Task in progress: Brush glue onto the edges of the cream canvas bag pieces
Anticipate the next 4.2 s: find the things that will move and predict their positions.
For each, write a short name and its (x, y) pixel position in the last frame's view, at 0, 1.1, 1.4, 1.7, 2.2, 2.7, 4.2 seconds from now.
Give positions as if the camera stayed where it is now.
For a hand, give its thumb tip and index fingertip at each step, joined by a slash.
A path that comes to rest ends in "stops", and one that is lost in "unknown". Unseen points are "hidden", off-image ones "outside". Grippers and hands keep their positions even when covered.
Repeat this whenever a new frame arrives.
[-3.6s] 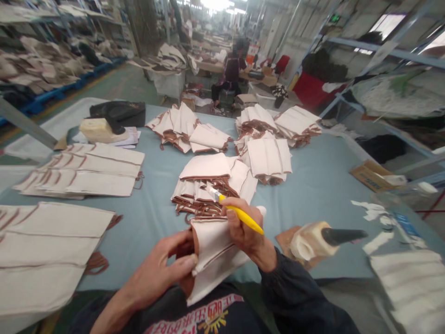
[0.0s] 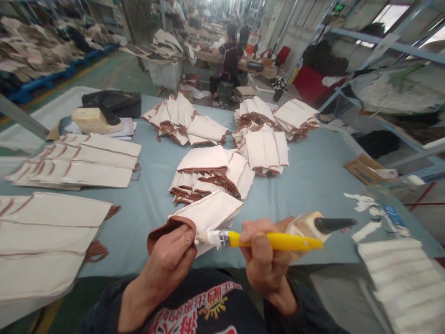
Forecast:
yellow-handled glue brush: hidden (234, 199) (245, 198) (251, 196) (251, 214) (275, 223) (241, 285)
cream canvas bag piece with brown trim: (200, 223) (212, 233) (216, 225) (217, 236) (223, 250) (223, 249) (199, 217)
left hand: (190, 238)/(196, 251) (207, 241)/(215, 236) (201, 230)/(205, 236) (200, 231)/(197, 247) (207, 239)/(215, 240) (205, 238)/(217, 241) (192, 237)/(197, 247)

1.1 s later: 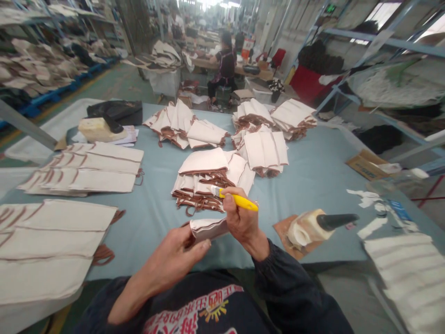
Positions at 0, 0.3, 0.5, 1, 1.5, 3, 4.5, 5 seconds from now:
yellow-handled glue brush: (233, 197) (243, 196) (247, 192) (246, 208) (268, 214) (238, 273) (230, 281) (226, 274)
cream canvas bag piece with brown trim: (212, 230) (216, 222) (216, 231) (222, 245) (223, 244) (199, 215) (195, 227) (190, 228)
left hand: (208, 237)/(216, 234) (202, 227)/(207, 233) (201, 228)/(199, 243) (208, 235)/(215, 236) (205, 234)/(217, 237) (194, 234)/(198, 243) (187, 241)/(192, 256) (185, 245)/(186, 265)
right hand: (227, 195)/(221, 193) (236, 193)/(228, 191) (251, 188)/(236, 190) (237, 199)/(225, 210) (249, 206)/(236, 216) (211, 273)/(208, 268) (209, 274)/(201, 277) (213, 269)/(200, 276)

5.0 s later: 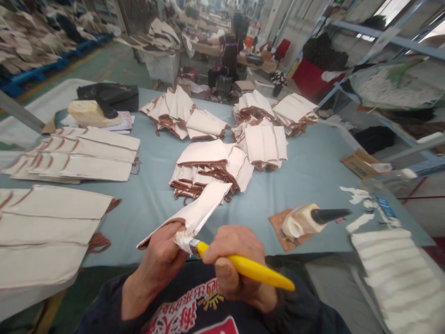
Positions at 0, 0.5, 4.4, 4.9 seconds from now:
yellow-handled glue brush: (233, 262) (262, 213) hidden hidden
cream canvas bag piece with brown trim: (191, 217) (203, 212) (100, 156) (111, 155)
left hand: (187, 233)/(187, 253) (183, 222)/(189, 231) (82, 120)/(89, 125) (96, 120)/(100, 125)
right hand: (221, 256)/(205, 264) (266, 202)/(246, 213) unknown

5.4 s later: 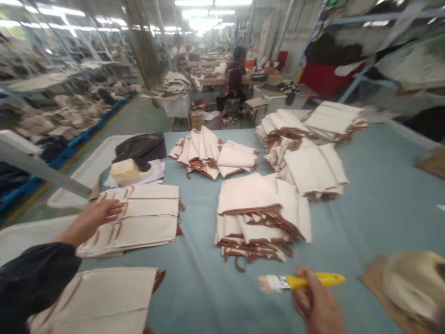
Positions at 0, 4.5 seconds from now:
yellow-handled glue brush: (301, 281) outside
cream canvas bag piece with brown trim: (248, 194) (327, 282)
left hand: (126, 198)/(130, 202) (317, 265)/(281, 250)
right hand: (309, 270)/(295, 278) outside

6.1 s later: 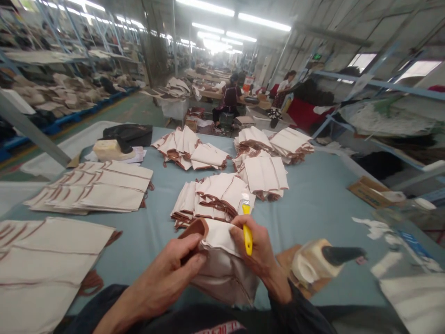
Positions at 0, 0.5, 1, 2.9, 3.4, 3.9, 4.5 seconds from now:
yellow-handled glue brush: (247, 227) (291, 268) (267, 308) hidden hidden (272, 250) (250, 220)
cream canvas bag piece with brown trim: (221, 260) (203, 268) (201, 272) (229, 265) (223, 262) (221, 259) (213, 258)
left hand: (207, 250)/(207, 268) (191, 276)/(197, 296) (179, 291)/(186, 322) (219, 251)/(222, 252) (219, 247)/(223, 249) (213, 248)/(220, 246) (204, 236)/(218, 241)
right hand: (231, 224)/(232, 229) (309, 259)/(266, 259) (272, 285)/(250, 305) unknown

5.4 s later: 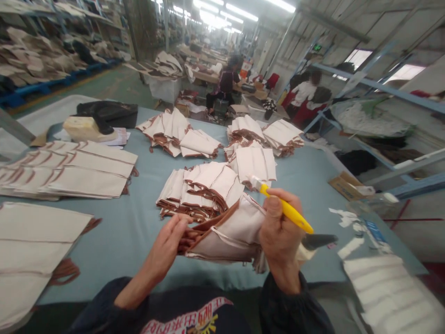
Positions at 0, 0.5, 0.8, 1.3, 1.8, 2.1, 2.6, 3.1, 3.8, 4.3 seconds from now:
yellow-handled glue brush: (280, 204) (281, 207) (249, 199) (275, 252) (246, 277) (255, 258) (250, 249) (275, 236) (241, 237) (251, 249)
cream canvas bag piece with brown trim: (228, 235) (228, 231) (220, 236) (192, 258) (176, 256) (182, 252) (191, 248) (210, 246) (195, 252) (190, 260)
left hand: (194, 214)/(192, 223) (203, 249)/(208, 243) (214, 254)/(214, 272) (183, 266)/(186, 281) (170, 277)/(178, 286) (174, 269)/(183, 277) (183, 262)/(191, 269) (197, 226)/(201, 226) (188, 232)/(195, 227) (184, 238)/(191, 234)
right hand: (271, 198)/(266, 194) (275, 201)/(271, 195) (246, 196)/(240, 192) (284, 234)/(261, 250) (240, 260)/(222, 280) (251, 245)/(235, 265) (253, 232)/(238, 252) (286, 225)/(264, 238) (242, 243)/(226, 240) (250, 251)/(232, 249)

